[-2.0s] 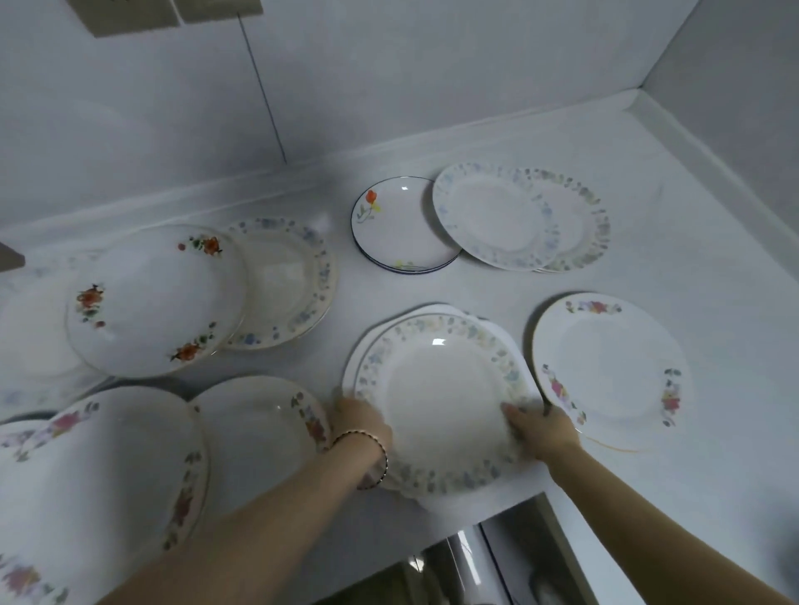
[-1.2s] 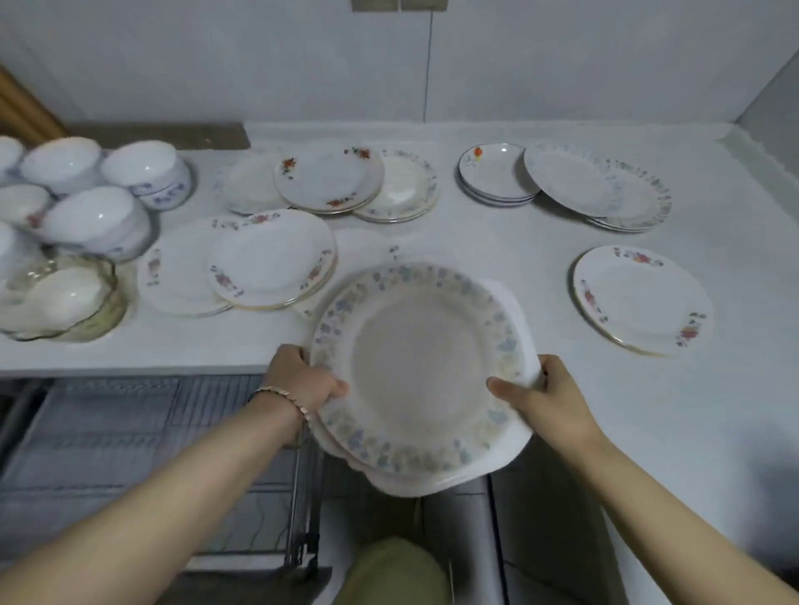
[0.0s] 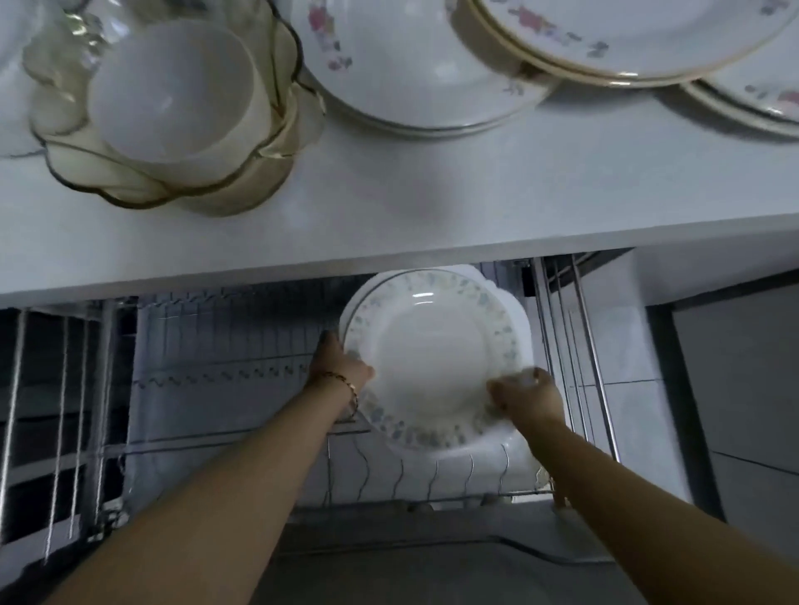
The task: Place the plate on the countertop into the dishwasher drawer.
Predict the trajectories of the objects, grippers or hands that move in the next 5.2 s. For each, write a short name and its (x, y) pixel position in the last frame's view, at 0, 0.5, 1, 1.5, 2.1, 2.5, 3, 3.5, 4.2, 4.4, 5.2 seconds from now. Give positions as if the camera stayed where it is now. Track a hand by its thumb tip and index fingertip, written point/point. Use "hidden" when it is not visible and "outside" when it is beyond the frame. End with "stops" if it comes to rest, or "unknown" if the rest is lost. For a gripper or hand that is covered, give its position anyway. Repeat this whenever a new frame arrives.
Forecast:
blue floral plate stacked on white scalloped plates: (433, 358) (458, 336) (455, 335) (483, 321) (483, 321) (483, 321) (483, 321) hidden hidden hidden hidden
pink floral gold-rimmed plate: (630, 27) (630, 27) (630, 27) (630, 27) outside (606, 244) (445, 431) (454, 339) (460, 333) (479, 339) (479, 339)
stack of pink floral plates: (758, 94) (758, 94) (758, 94) (758, 94) (758, 94) (758, 94) (758, 94) (758, 94) (758, 94) (758, 94) (690, 87)
left hand: (370, 368)/(351, 348) (398, 334)/(379, 314) (401, 360)/(391, 351) (537, 91)/(523, 76) (536, 35)/(507, 10) (507, 363)/(433, 278) (364, 442)/(358, 435) (385, 350)/(378, 338) (389, 358)/(397, 350) (450, 339)/(467, 335) (697, 56)/(628, 57)
right hand: (491, 384)/(514, 376) (507, 354)/(532, 363) (515, 373)/(519, 380) (736, 99)/(708, 107) outside outside (527, 434)/(522, 445) (531, 338)/(518, 348) (520, 366)/(522, 368) (541, 384)/(536, 378) outside

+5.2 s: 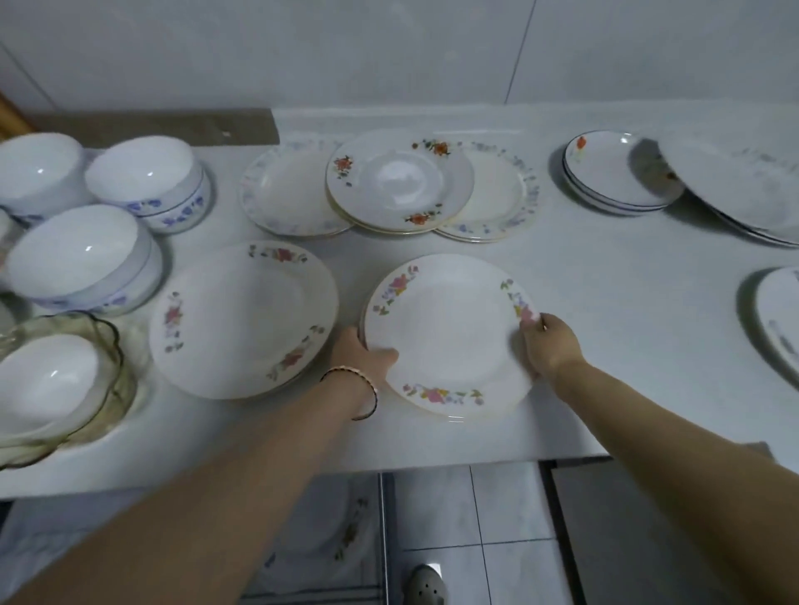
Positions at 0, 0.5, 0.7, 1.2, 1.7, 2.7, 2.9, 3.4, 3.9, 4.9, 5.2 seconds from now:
stack of pink floral plates: (451, 337) (364, 484) outside (302, 555) (308, 518) (258, 543) (258, 543) (258, 543) hidden hidden hidden
stack of pink floral plates: (243, 319) (243, 319) (243, 319) (243, 319) (243, 319) (243, 319) (243, 319) (277, 346) outside (304, 511) (305, 512)
left hand: (395, 354)/(372, 340) (260, 532)/(229, 494) outside (226, 562)/(224, 541) (238, 509)/(242, 478) (208, 476)/(230, 464) (195, 381)/(182, 373) (211, 393)/(190, 386) outside (234, 527)/(234, 506) (248, 520)/(244, 487)
right hand: (527, 310)/(525, 328) (441, 460)/(446, 493) (330, 598)/outside (358, 546)/(366, 558) (355, 546)/(366, 533) (266, 517)/(268, 521) (288, 345)/(306, 335) (344, 360)/(338, 351) outside (344, 552)/(360, 532) (342, 537)/(370, 509)

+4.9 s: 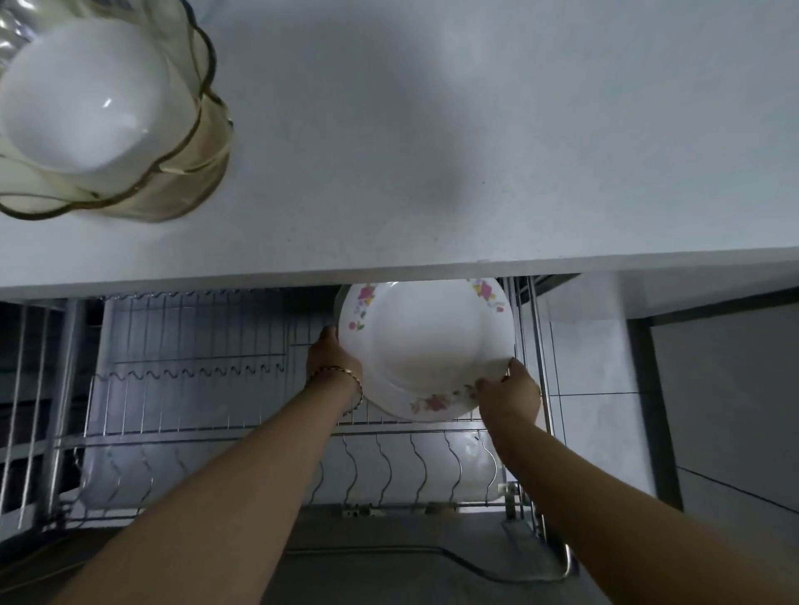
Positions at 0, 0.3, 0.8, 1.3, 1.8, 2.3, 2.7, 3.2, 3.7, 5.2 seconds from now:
stack of pink floral plates: (426, 343) (426, 344) (433, 361) (433, 361) (433, 361) (433, 361) (433, 361) (433, 361) (433, 361) hidden
white plate with red-orange flowers: outside outside outside outside outside outside outside outside outside (425, 344)
left hand: (351, 355)/(344, 336) (367, 348)/(352, 318) (374, 385)/(385, 374) outside outside outside outside outside outside (366, 355)/(343, 325)
right hand: (484, 382)/(494, 365) (480, 367)/(506, 342) (486, 400)/(494, 395) outside unknown

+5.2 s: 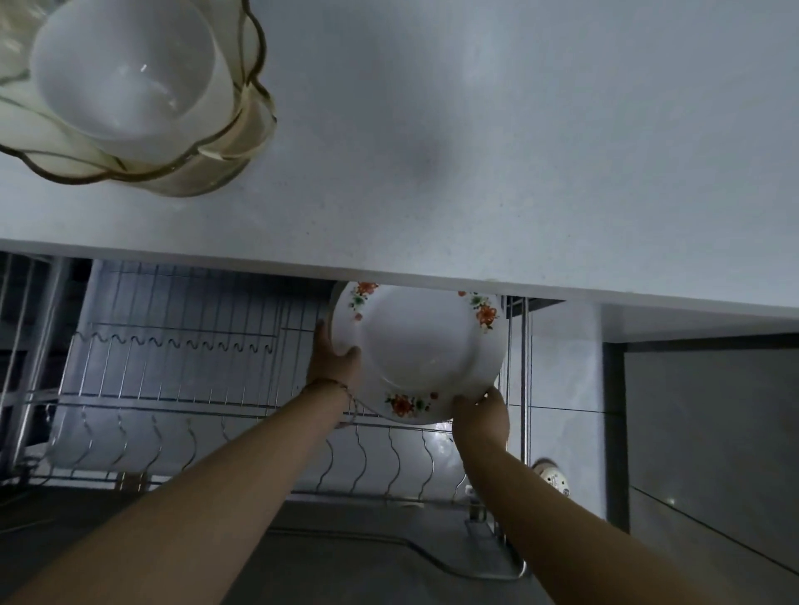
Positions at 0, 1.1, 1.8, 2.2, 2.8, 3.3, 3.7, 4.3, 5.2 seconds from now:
white plate with red-orange flowers: (418, 346) (475, 337) (475, 337) (475, 337) (475, 337) (475, 337) (475, 337) (475, 337) hidden
white plate with pale blue floral rim: outside outside outside outside outside outside (512, 568) (397, 369) (487, 347)
left hand: (358, 348)/(338, 316) outside outside outside outside outside/(784, 414) (344, 520)/(336, 498) (311, 358)/(315, 351) (391, 375)/(391, 356)
right hand: (466, 403)/(475, 385) outside outside outside outside outside (588, 520)/(590, 478) (471, 388)/(481, 370) (503, 405)/(496, 386)

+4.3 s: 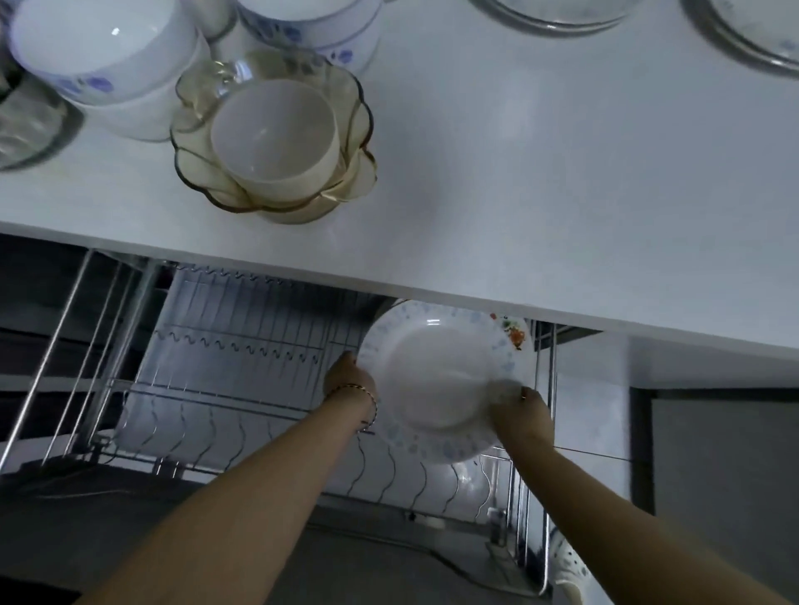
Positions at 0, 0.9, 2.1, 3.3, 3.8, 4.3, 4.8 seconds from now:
white plate with pale blue floral rim: (437, 380) (522, 361) stops
dark-rimmed tulip dishes: outside outside outside outside (708, 520) (461, 383) (455, 362)
left hand: (358, 367)/(361, 363) (432, 385)/(431, 370) outside outside outside/(599, 559) (409, 440)/(411, 396) (410, 394)/(396, 359)
right hand: (500, 407)/(510, 393) (531, 420)/(524, 405) outside outside outside/(785, 482) (511, 437)/(516, 392) (492, 408)/(506, 375)

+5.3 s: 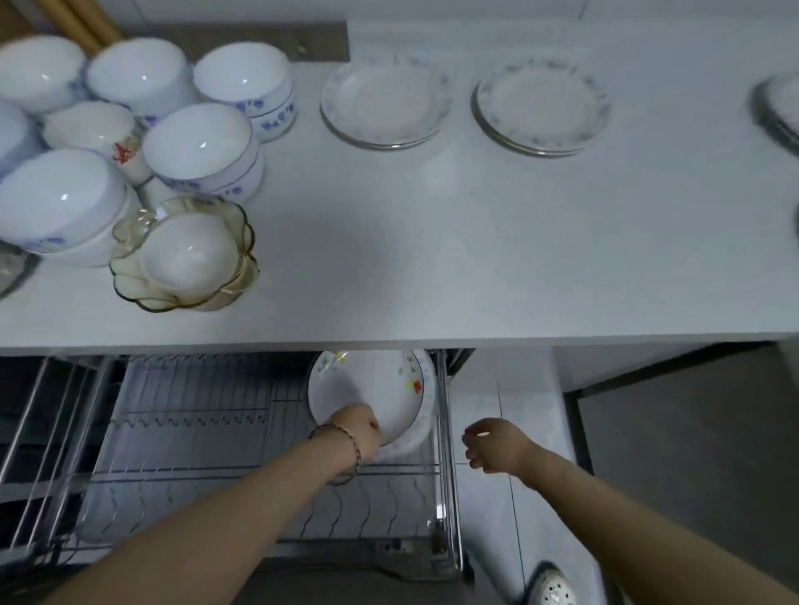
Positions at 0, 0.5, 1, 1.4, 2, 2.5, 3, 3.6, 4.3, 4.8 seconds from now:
pink floral gold-rimmed plate: outside outside outside outside outside (763, 416) (346, 580) (179, 471) (220, 409) (205, 411)
left hand: (371, 428)/(378, 443) (746, 354)/(788, 366) outside outside outside/(784, 209) (659, 449)/(602, 409) outside/(226, 576) (114, 489)/(128, 461) (186, 417)/(194, 404) (182, 426)/(175, 414)
right hand: (464, 440)/(463, 444) outside outside outside outside outside/(792, 364) (425, 504)/(431, 488) (257, 464)/(273, 443) (281, 435)/(295, 420) (279, 449)/(298, 439)

